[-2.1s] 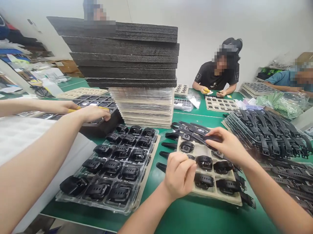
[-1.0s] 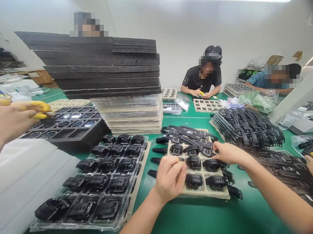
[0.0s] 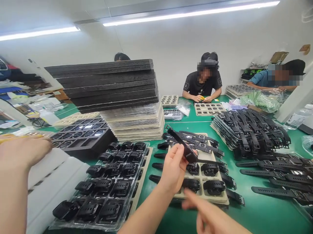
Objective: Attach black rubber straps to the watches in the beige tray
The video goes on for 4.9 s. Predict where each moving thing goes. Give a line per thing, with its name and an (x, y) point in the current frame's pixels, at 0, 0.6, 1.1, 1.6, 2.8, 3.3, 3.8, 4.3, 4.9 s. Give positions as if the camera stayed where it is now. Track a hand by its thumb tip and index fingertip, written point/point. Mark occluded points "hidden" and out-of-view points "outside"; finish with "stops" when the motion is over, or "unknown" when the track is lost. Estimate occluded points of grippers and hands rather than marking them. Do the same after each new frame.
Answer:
black smartwatch with rubber strap: (190, 155) (194, 176) (198, 178) (199, 172) (197, 179) (199, 196) (198, 194) (200, 190) (203, 176)
left hand: (184, 145)/(188, 150) (196, 183)/(194, 169) (201, 187)/(202, 175) (186, 163)/(194, 157) (200, 174)/(206, 171) (205, 177)/(207, 189) (201, 177)/(209, 195) (202, 178)/(213, 192) (199, 186)/(204, 181)
right hand: (207, 208)/(199, 175) (198, 165)/(209, 183) (199, 168)/(211, 186) (223, 176)/(200, 164) (201, 165)/(191, 162) (203, 157)/(202, 162) (203, 149)/(203, 155) (205, 150)/(203, 149) (206, 170)/(197, 175)

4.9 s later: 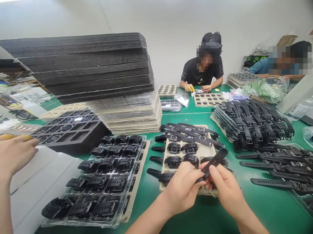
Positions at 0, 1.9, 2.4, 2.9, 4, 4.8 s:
black smartwatch with rubber strap: (205, 174) (192, 175) (198, 176) (203, 177) stops
right hand: (209, 166)/(198, 170) (178, 181)/(176, 171) unknown

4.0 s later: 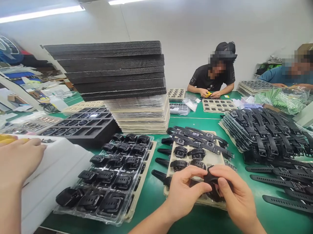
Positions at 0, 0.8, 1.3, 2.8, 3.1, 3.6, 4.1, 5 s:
black smartwatch with rubber strap: (214, 184) (211, 184) (209, 183) (213, 156) stops
black smartwatch with rubber strap: (210, 144) (210, 144) (210, 144) hidden hidden (214, 144) (243, 149) (207, 168)
left hand: (211, 188)/(207, 176) (209, 182)/(207, 175) (206, 179)/(207, 172) (188, 177)/(195, 178) (191, 177)/(197, 178) (193, 175)/(199, 178) (180, 160)/(186, 150) (200, 174)/(206, 179)
right hand: (217, 179)/(210, 175) (216, 180)/(210, 178) (213, 178)/(204, 171) (210, 155)/(209, 153) (209, 153)/(210, 155) (217, 144)/(222, 148) (254, 140)/(248, 143) unknown

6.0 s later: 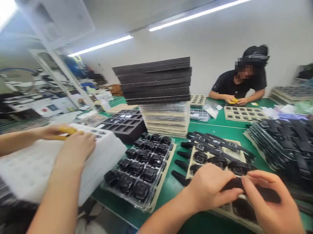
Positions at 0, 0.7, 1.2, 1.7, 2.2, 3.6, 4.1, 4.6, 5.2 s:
black smartwatch with rubber strap: (243, 185) (241, 183) (243, 181) (241, 183) (234, 189) (244, 192) (241, 173) (250, 176) (236, 173)
left hand: (247, 197)/(239, 183) (238, 181)/(241, 174) (239, 167)/(244, 167) (243, 171)/(246, 168) (249, 172)/(247, 176) (245, 167)/(249, 190) (241, 174)/(247, 167) (241, 179)/(254, 176) (234, 166)/(236, 165)

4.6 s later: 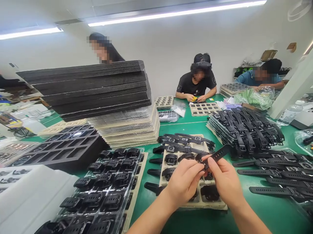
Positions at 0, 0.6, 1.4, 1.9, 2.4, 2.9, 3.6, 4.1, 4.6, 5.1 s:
black smartwatch with rubber strap: (206, 168) (195, 169) (193, 180) (204, 171) (205, 171) (208, 176) (206, 174) (205, 172) (203, 173) (208, 171)
left hand: (200, 173)/(207, 168) (193, 164)/(195, 162) (188, 161)/(195, 154) (202, 180)/(202, 159) (204, 173)/(204, 162) (206, 178)/(206, 169) (204, 174)/(204, 164) (204, 169)/(202, 163) (204, 171)/(203, 165) (197, 172)/(205, 167)
right hand: (207, 158)/(201, 160) (196, 172)/(191, 155) (193, 176)/(188, 171) (204, 167)/(202, 165) (205, 168)/(200, 164) (218, 169)/(210, 168) (209, 169)/(203, 165) (210, 166)/(204, 166) (209, 168)/(204, 167) (205, 165)/(199, 159)

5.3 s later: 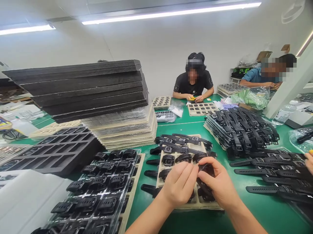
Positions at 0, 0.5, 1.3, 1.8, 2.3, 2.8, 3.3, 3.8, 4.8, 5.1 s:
black smartwatch with rubber strap: (205, 174) (206, 178) (197, 145) (196, 147) (196, 147) (196, 147) (196, 147) hidden hidden hidden
black smartwatch with rubber strap: (195, 138) (195, 138) (195, 138) (196, 138) (197, 137) (195, 158) (175, 151) (198, 160) (194, 157) (191, 158)
left hand: (196, 177)/(199, 169) (198, 181)/(200, 177) (163, 163)/(168, 162) (166, 163)/(171, 163) (170, 166)/(175, 167) (163, 153)/(174, 153) (173, 148)/(177, 148) (190, 159)/(188, 165) (189, 163)/(190, 160) (191, 162)/(193, 152)
right hand: (197, 173)/(198, 165) (203, 167)/(205, 162) (193, 143)/(192, 144) (194, 136)/(196, 136) (194, 134)/(196, 132) (205, 152)/(198, 156) (194, 214)/(184, 196) (208, 141)/(200, 147) (194, 148)/(196, 146) (193, 149)/(190, 146)

